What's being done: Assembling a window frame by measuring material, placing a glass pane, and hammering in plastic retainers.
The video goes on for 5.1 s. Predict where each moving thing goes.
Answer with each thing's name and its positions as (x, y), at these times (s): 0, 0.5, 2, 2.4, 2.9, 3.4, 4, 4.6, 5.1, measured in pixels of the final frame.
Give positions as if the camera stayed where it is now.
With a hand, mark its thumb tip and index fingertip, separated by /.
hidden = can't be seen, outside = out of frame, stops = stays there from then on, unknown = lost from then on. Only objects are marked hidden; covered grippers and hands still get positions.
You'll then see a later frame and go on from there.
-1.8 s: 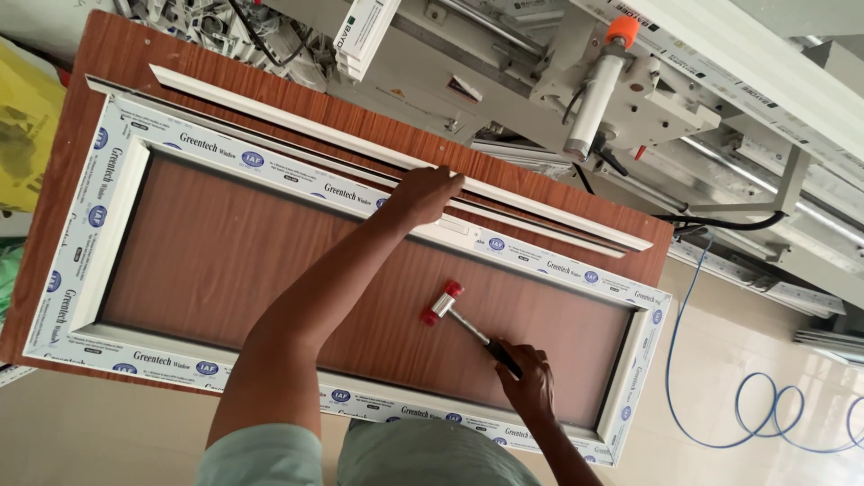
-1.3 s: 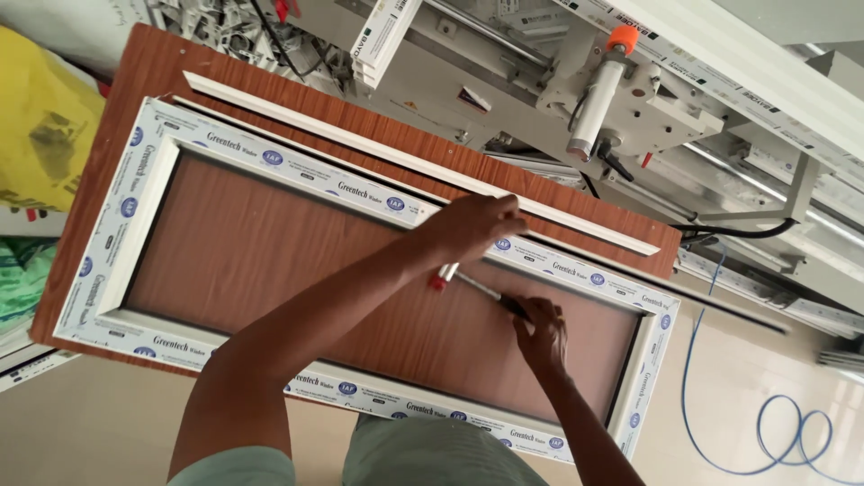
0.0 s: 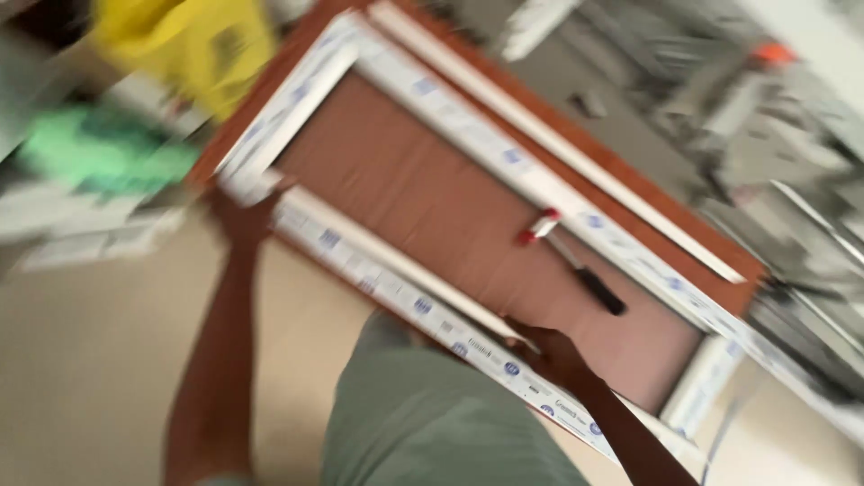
red-tipped mallet with black handle: (574, 265) (574, 265) (574, 265) (574, 265) (574, 265) (574, 265) (580, 280) outside outside
long white plastic retainer strip: (486, 319) (451, 274) (442, 281) (477, 301) (496, 292) (511, 308) (566, 321) (563, 358) (562, 355)
left hand: (274, 202)/(205, 183) (284, 178)/(212, 164) (277, 176)/(214, 158) (285, 181)/(228, 162) (272, 176)/(255, 166) (285, 180)/(232, 159) (548, 341)/(561, 319) (615, 434)/(641, 421) (611, 433)/(637, 421)
right hand: (524, 339)/(522, 313) (505, 316)/(513, 318) (486, 332)/(502, 325) (550, 379)/(563, 365) (560, 355)/(587, 358) (571, 363)/(594, 363) (587, 286)/(601, 284) outside outside/(715, 478)

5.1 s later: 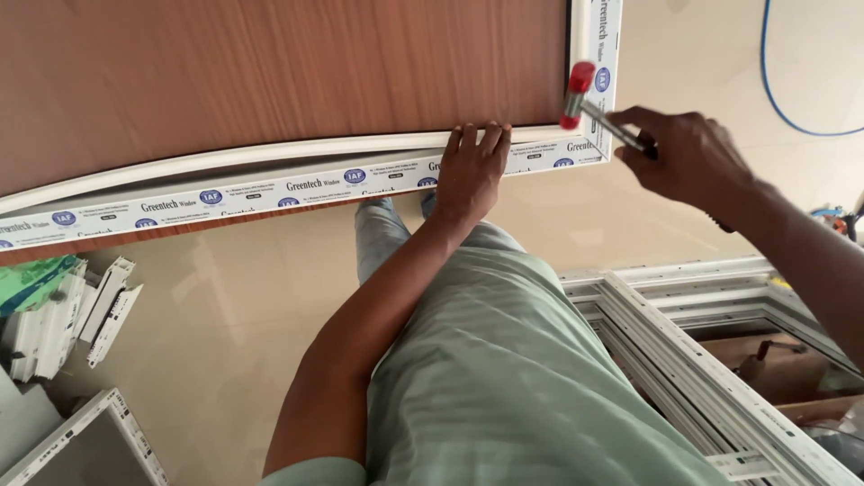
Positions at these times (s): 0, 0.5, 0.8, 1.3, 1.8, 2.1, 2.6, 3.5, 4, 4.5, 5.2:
red-tipped mallet with black handle: (640, 144) (652, 118) (647, 136) (620, 129) (640, 93) (612, 109) (483, 83) outside outside outside outside
long white plastic retainer strip: (290, 150) (283, 144) (276, 153) (271, 170) (272, 171) (271, 172) (270, 160) (249, 146) stops
left hand: (489, 159)/(505, 123) (489, 164)/(505, 124) (396, 197)/(383, 141) (314, 210)/(294, 160) (318, 211)/(298, 162) (316, 210)/(295, 160) (314, 194)/(276, 156) outside outside outside outside
right hand: (623, 150)/(617, 115) (630, 130)/(625, 91) (626, 146)/(621, 107) (597, 141)/(590, 102) (611, 119)/(608, 85) (587, 129)/(575, 89) (457, 107)/(444, 50) outside outside outside outside

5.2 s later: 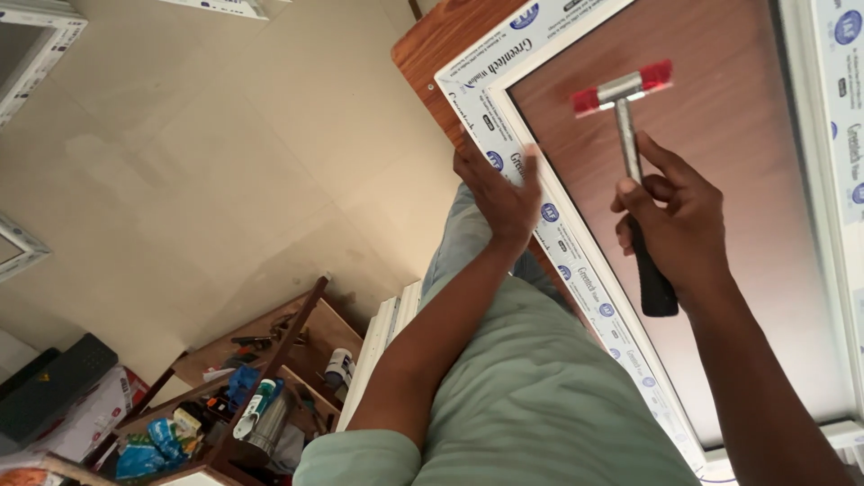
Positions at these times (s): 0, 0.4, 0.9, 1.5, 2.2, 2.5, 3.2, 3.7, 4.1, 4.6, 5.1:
red-tipped mallet with black handle: (636, 186) (636, 218) (628, 262) (652, 308) (699, 362) (699, 353) (695, 415) (735, 448) (713, 468) outside outside
left hand: (538, 151)/(462, 131) (506, 159)/(464, 132) (507, 164)/(469, 132) (511, 164)/(476, 135) (589, 308)/(553, 281) (585, 302)/(556, 271) (587, 309)/(553, 278) (585, 328)/(553, 295) (619, 366)/(589, 332) (635, 406)/(602, 368) (658, 392)/(603, 364)
right hand: (619, 184)/(635, 133) (629, 222)/(633, 168) (647, 265)/(652, 216) (664, 316)/(661, 291) (680, 361)/(691, 322) (696, 366)/(694, 344) (704, 414)/(713, 378) (709, 451)/(721, 415) (723, 472)/(731, 437) outside/(761, 468) outside

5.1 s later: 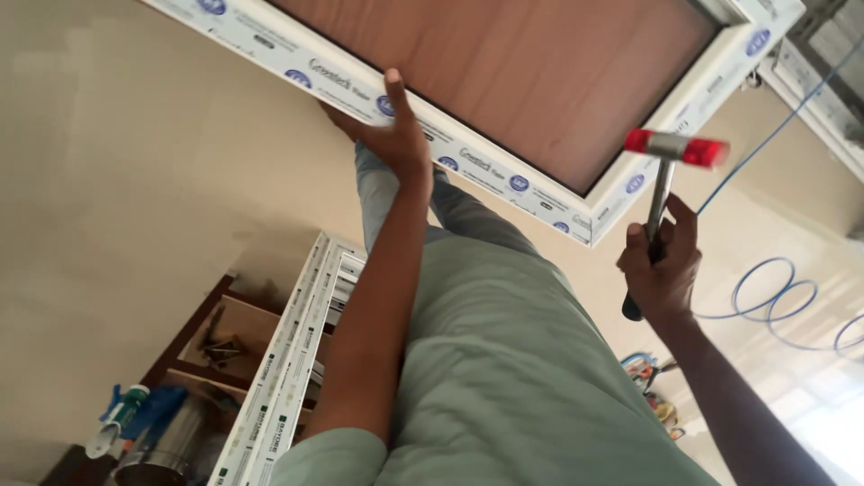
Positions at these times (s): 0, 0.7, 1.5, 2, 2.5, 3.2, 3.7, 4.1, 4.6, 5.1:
red-tipped mallet with black handle: (656, 220) (603, 265) (623, 274) (610, 278) (598, 266) (622, 269) (678, 67) outside outside outside
white window frame with glass pane: (473, 34) (473, 34) (473, 34) (473, 34) (473, 34) (473, 34) (473, 34) (473, 34) outside outside
left hand: (390, 78)/(320, 94) (401, 86)/(319, 89) (554, 246)/(608, 216) (551, 216)/(577, 207) (550, 214)/(576, 204) (559, 214)/(589, 210) (395, 138)/(385, 95) (147, 74)/(94, 35) outside outside
right hand: (629, 228)/(660, 192) (608, 279)/(622, 255) (630, 290)/(657, 273) (625, 291)/(647, 273) (615, 287)/(629, 265) (629, 291)/(655, 270) (676, 78)/(701, 50) outside outside outside

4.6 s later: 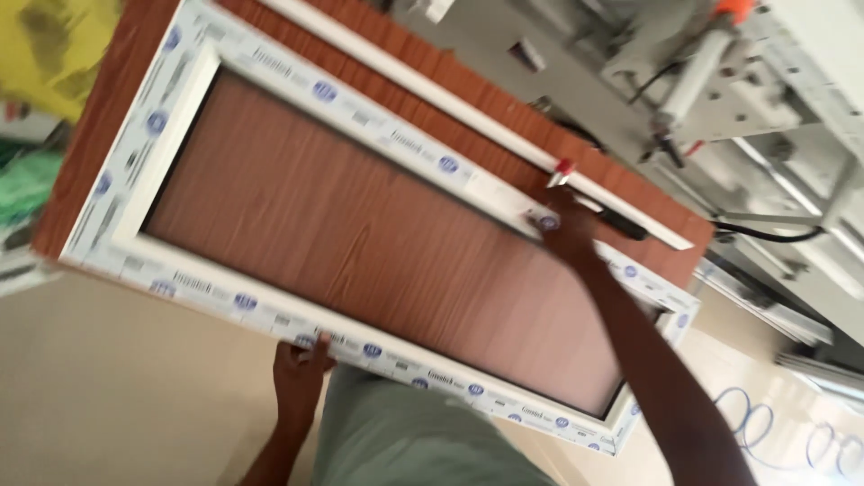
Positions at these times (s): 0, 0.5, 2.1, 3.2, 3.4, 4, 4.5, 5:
long white plastic retainer strip: (479, 124) (479, 124) (479, 124) (479, 124) (479, 124) (469, 178) (473, 189) (510, 254)
white window frame with glass pane: (398, 243) (390, 242) (482, 377) (443, 346) (454, 350) (430, 344) stops
left hand: (324, 336)/(313, 338) (353, 347)/(352, 350) (608, 364)/(670, 345) (568, 328)/(599, 296) (567, 329)/(598, 295) (523, 210)/(535, 187) (509, 188)/(527, 180) (577, 277)/(606, 271)
right hand: (537, 214)/(549, 191) (476, 221)/(503, 187) outside (441, 457)/(423, 476) (460, 455)/(463, 477) (563, 266)/(615, 244) (574, 254)/(595, 241) (528, 273)/(554, 264)

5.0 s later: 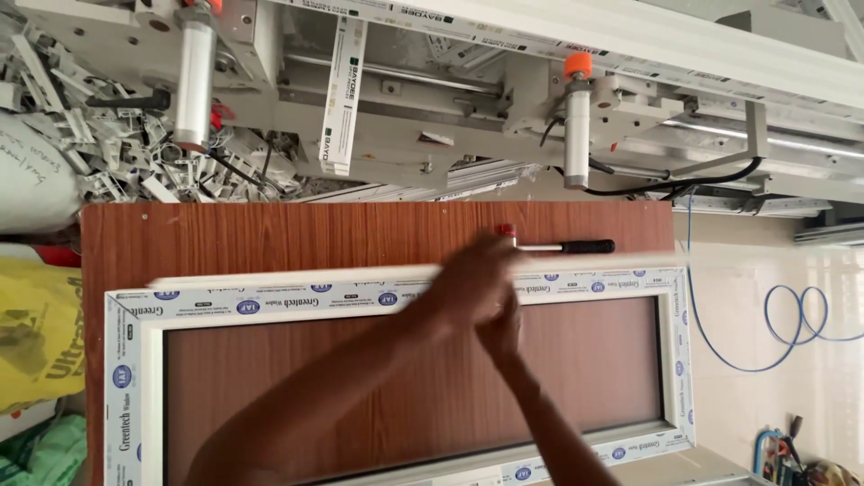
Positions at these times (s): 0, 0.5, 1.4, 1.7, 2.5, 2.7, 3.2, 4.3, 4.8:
red-tipped mallet with black handle: (553, 247) (553, 247) (553, 247) (553, 247) (553, 247) (553, 247) (553, 247) (553, 247) (601, 300)
long white plastic retainer strip: (466, 273) (666, 275) (483, 435) (474, 451) (454, 480) (453, 465) (453, 458) (486, 438) (456, 434)
left hand: (502, 284)/(521, 268) (713, 305)/(742, 258) (305, 474)/outside outside outside outside outside outside (223, 474)/(176, 478)
right hand: (478, 289)/(494, 271) (521, 357)/(527, 312) (536, 467)/(513, 428) (520, 477)/(493, 446) outside/(455, 464) (483, 478)/(462, 452) (601, 445)/(609, 411) (598, 444)/(612, 419) unknown

